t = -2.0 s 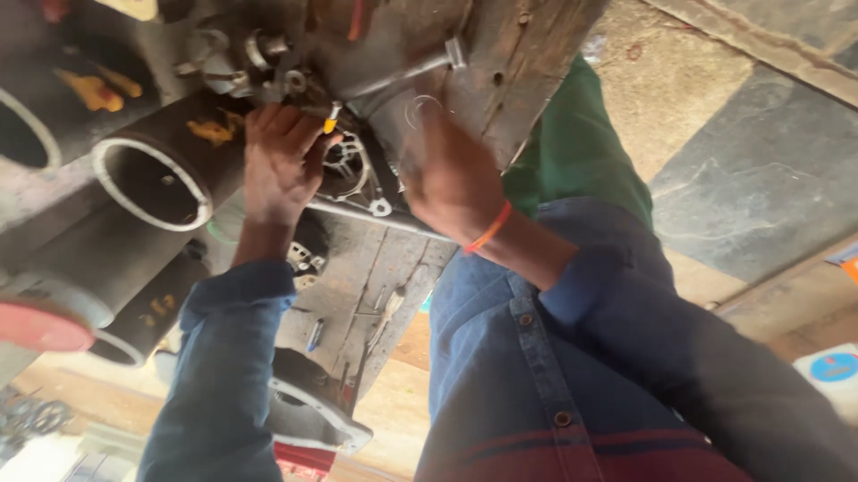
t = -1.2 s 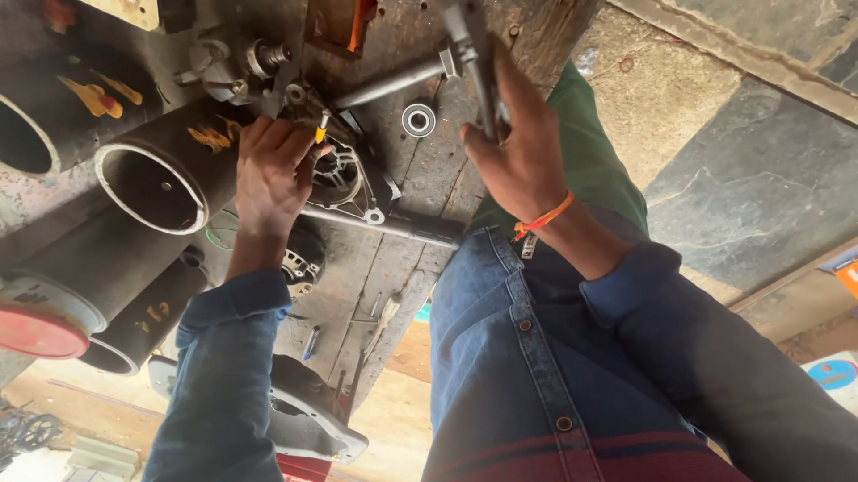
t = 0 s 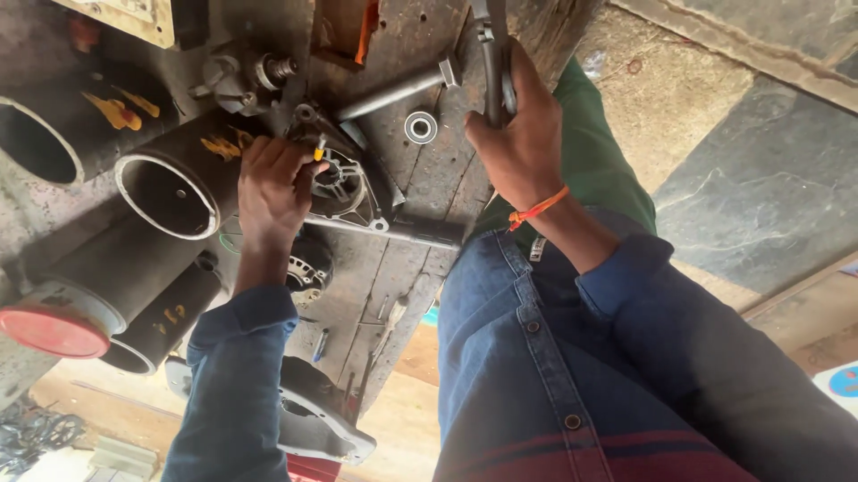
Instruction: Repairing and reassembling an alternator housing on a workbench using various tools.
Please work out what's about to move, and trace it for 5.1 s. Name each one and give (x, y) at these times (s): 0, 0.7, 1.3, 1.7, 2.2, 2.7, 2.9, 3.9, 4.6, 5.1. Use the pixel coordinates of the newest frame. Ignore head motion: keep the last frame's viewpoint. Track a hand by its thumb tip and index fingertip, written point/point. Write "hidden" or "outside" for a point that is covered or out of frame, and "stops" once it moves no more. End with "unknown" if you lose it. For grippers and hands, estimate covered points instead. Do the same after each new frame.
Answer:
dark metal pliers: (493, 51) (473, 65) (355, 206) (356, 141) (364, 128) (365, 147) (360, 156) (360, 165) (379, 116) (379, 87)
yellow-handled screwdriver: (319, 153) (316, 155) (238, 209) (280, 210) (286, 176) (332, 172) (329, 167) (343, 172) (356, 171) (371, 168)
triangular metal alternator housing: (338, 178) (336, 186) (323, 182) (342, 159) (342, 163) (377, 180) stops
left hand: (320, 158)/(310, 158) (318, 159)/(308, 154) (269, 209)/(264, 206) (305, 207)/(300, 205) (321, 170)/(308, 172) (353, 180)/(341, 179) (355, 176)/(342, 171) (358, 185)/(356, 174) (365, 175)/(357, 169) (367, 191)/(361, 162)
right hand: (478, 115)/(503, 34) (466, 122)/(478, 55) (366, 240)/(381, 192) (391, 112)/(372, 102) (372, 161)/(362, 118) (383, 150)/(355, 128) (387, 150)/(359, 134) (387, 162)/(358, 147) (413, 166)/(367, 108) (406, 154)/(344, 86)

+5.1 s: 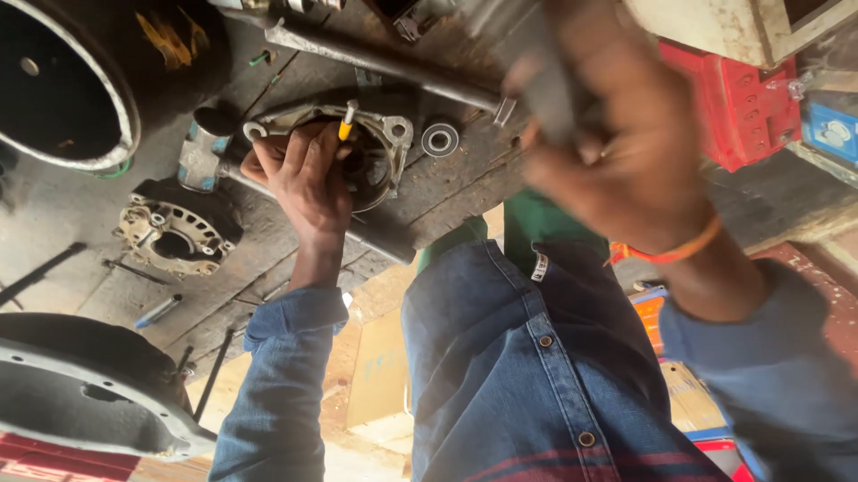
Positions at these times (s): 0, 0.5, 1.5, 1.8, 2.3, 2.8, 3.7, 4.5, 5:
dark metal pliers: (543, 74) (587, 59) (519, 96) (528, 95) (438, 85) (459, 185) (513, 115) (549, 78) (549, 83)
yellow-handled screwdriver: (345, 130) (328, 149) (321, 122) (312, 122) (338, 132) (341, 199) (333, 118) (314, 118) (330, 131)
triangular metal alternator housing: (351, 158) (365, 169) (345, 144) (345, 139) (351, 150) (357, 212) (350, 142) (348, 141) (342, 145)
left hand: (324, 156)/(335, 118) (331, 182)/(318, 148) (315, 134)/(328, 125) (312, 135)/(331, 127) (319, 143)/(329, 130) (314, 151)/(317, 129) (312, 133)/(333, 119) (308, 144)/(312, 120) (301, 140)/(329, 117)
right hand: (514, 166)/(499, 47) (552, 131)/(573, 68) (531, 172)/(536, 83) (539, 176)/(548, 80) (506, 162)/(467, 37) (473, 214)/(475, 110) (537, 180)/(550, 85) (549, 170)/(572, 60) (552, 174)/(582, 69)

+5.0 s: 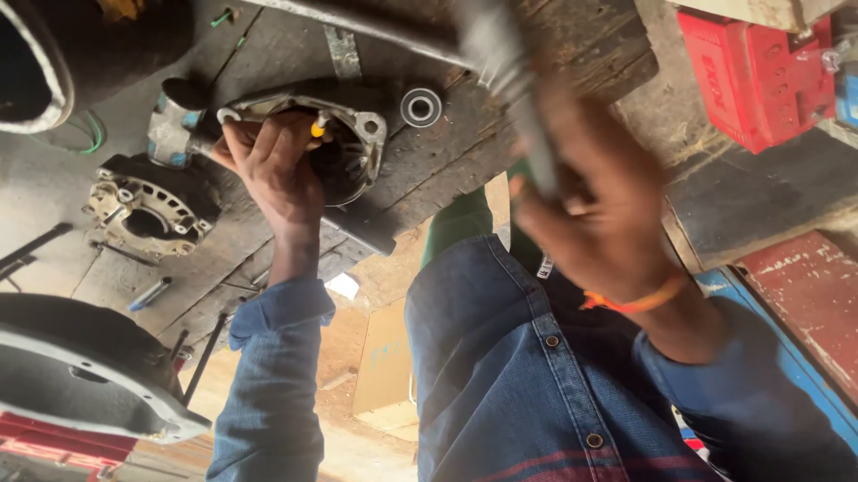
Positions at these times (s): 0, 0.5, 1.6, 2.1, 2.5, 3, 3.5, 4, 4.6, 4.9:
dark metal pliers: (516, 87) (606, 70) (580, 1) (570, 12) (563, 17) (553, 37) (547, 39) (477, 62) (521, 27) outside
yellow-handled screwdriver: (318, 130) (295, 125) (246, 123) (305, 113) (293, 114) (264, 131) (282, 123) (324, 111) (278, 152) (210, 274)
triangular metal alternator housing: (330, 145) (334, 134) (336, 115) (342, 125) (330, 137) (320, 142) (326, 144) (342, 146) (294, 153) (294, 153)
left hand: (289, 139)/(316, 116) (287, 169)/(276, 148) (275, 128)/(268, 122) (292, 115)/(303, 119) (307, 118)/(307, 120) (299, 125)/(283, 117) (302, 121)/(296, 123) (332, 124)/(317, 124) (299, 159)/(278, 160) (238, 282)/(236, 272)
right hand: (523, 178)/(545, 74) (543, 150)/(587, 49) (551, 49)/outside (557, 60)/outside (561, 61)/outside (544, 59)/(557, 11) (540, 67)/(553, 40) (400, 121)/(407, 1) (527, 111)/(527, 3) (553, 92)/outside

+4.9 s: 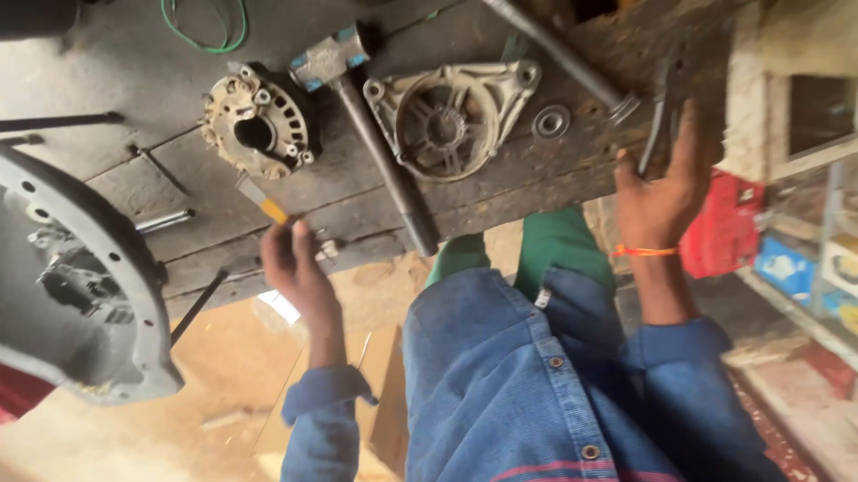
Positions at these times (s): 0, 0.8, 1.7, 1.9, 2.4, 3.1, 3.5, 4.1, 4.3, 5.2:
dark metal pliers: (666, 100) (677, 75) (686, 84) (700, 88) hidden hidden hidden hidden hidden outside
yellow-handled screwdriver: (273, 212) (297, 222) stops
wooden tool drawer: hidden hidden hidden hidden (331, 309) (291, 358) (291, 358) (291, 358) (291, 358) (346, 274)
short dark metal punch: hidden hidden hidden hidden hidden hidden hidden (332, 315) (325, 348) (384, 322)
left hand: (308, 226)/(303, 218) (318, 234)/(300, 226) (334, 274)/(345, 253) (338, 272)/(351, 255) (370, 345)/(377, 334) (343, 328)/(330, 319) (388, 328)/(365, 310) (342, 312)/(331, 317) (325, 346)/(324, 345) (401, 287)/(393, 289)
right hand: (621, 159)/(685, 105) (623, 158)/(697, 88) (638, 155)/(715, 81) (651, 154)/(729, 89) (697, 58)/outside (716, 97)/(794, 20) (741, 64)/(768, 32) (797, 26)/(796, 22) (778, 35)/(792, 26) (638, 79)/outside

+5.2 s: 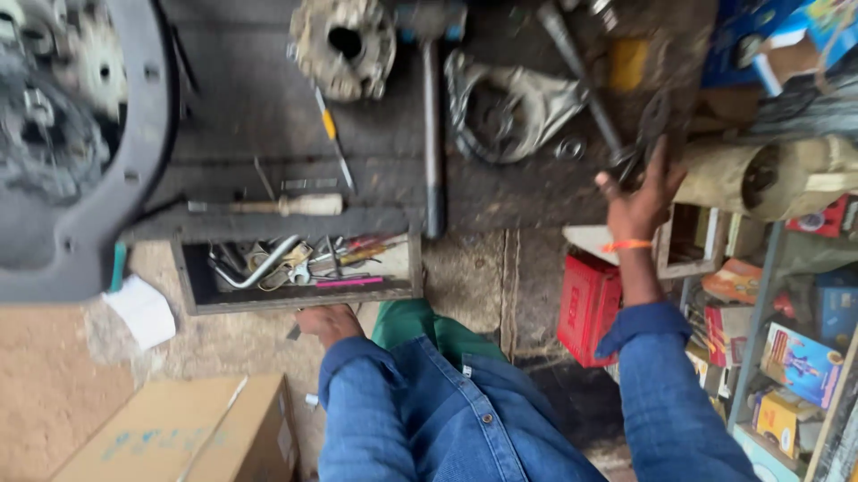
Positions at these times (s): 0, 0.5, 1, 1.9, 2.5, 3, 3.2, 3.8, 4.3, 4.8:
dark metal pliers: (646, 141) (662, 145) (687, 134) (522, 122) (527, 108) (534, 108) (556, 105) (589, 131) (589, 137) (606, 123)
triangular metal alternator housing: (507, 112) (507, 112) (507, 112) (507, 79) (514, 76) (521, 77) (526, 89) (525, 80) (525, 80) (502, 77)
short dark metal punch: (295, 331) (262, 282) (471, 175) (505, 61) hidden hidden hidden (513, 48) (503, 47) hidden
left hand: (324, 298)/(313, 298) (279, 283)/(274, 290) (495, 189)/(503, 151) (507, 77)/(491, 65) (505, 72)/(504, 52) (504, 79)/(526, 47) (511, 79)/(528, 52) (525, 54)/(530, 20) (518, 66)/(503, 37) (496, 67)/(505, 19)
right hand: (596, 177)/(668, 134) (618, 176)/(685, 127) (651, 188)/(655, 143) (497, 153)/(549, 124) (508, 145)/(554, 111) (514, 151)/(567, 101) (535, 154)/(592, 105) (570, 176)/(611, 134) (564, 180)/(606, 139) (582, 171)/(626, 126)

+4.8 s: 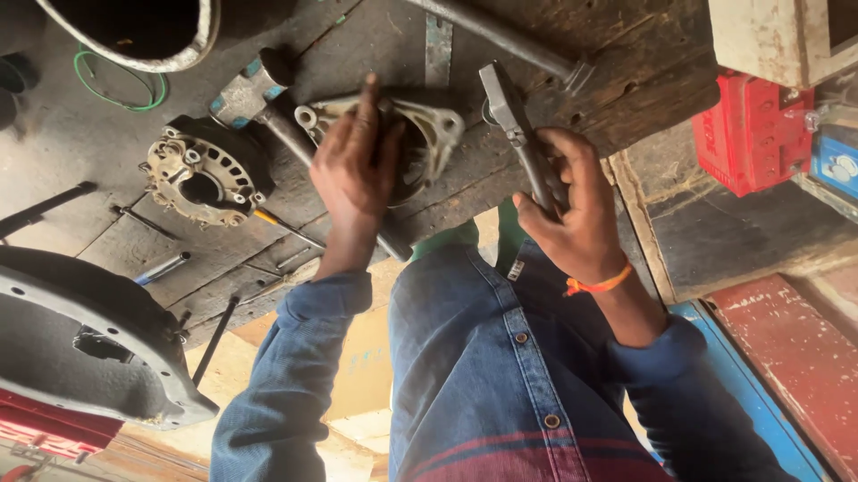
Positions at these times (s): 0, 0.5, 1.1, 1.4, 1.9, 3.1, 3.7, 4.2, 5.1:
dark metal pliers: (519, 134) (436, 131) (419, 142) (422, 144) (450, 126) (458, 98) (440, 190) (473, 162) (435, 163)
triangular metal alternator housing: (391, 145) (392, 153) (395, 154) (393, 154) (395, 154) (399, 155) (399, 179) (399, 168) (399, 170)
short dark metal punch: hidden hidden hidden hidden (395, 142) (402, 143) (403, 159) (400, 153) (410, 154)
left hand: (392, 121)/(362, 84) (391, 138)/(371, 94) (390, 146)/(390, 113) (393, 144)/(392, 113) (386, 150)/(378, 119) (396, 155)/(391, 124) (398, 166)/(391, 137) (397, 169)/(391, 141) (404, 171)/(403, 142)
right hand: (517, 200)/(541, 129) (489, 204)/(461, 127) (473, 209)/(443, 136) (476, 205)/(446, 136) (483, 203)/(468, 130) (486, 191)/(463, 112) (469, 253)/(473, 178) (501, 250)/(500, 164) (465, 239)/(446, 170)

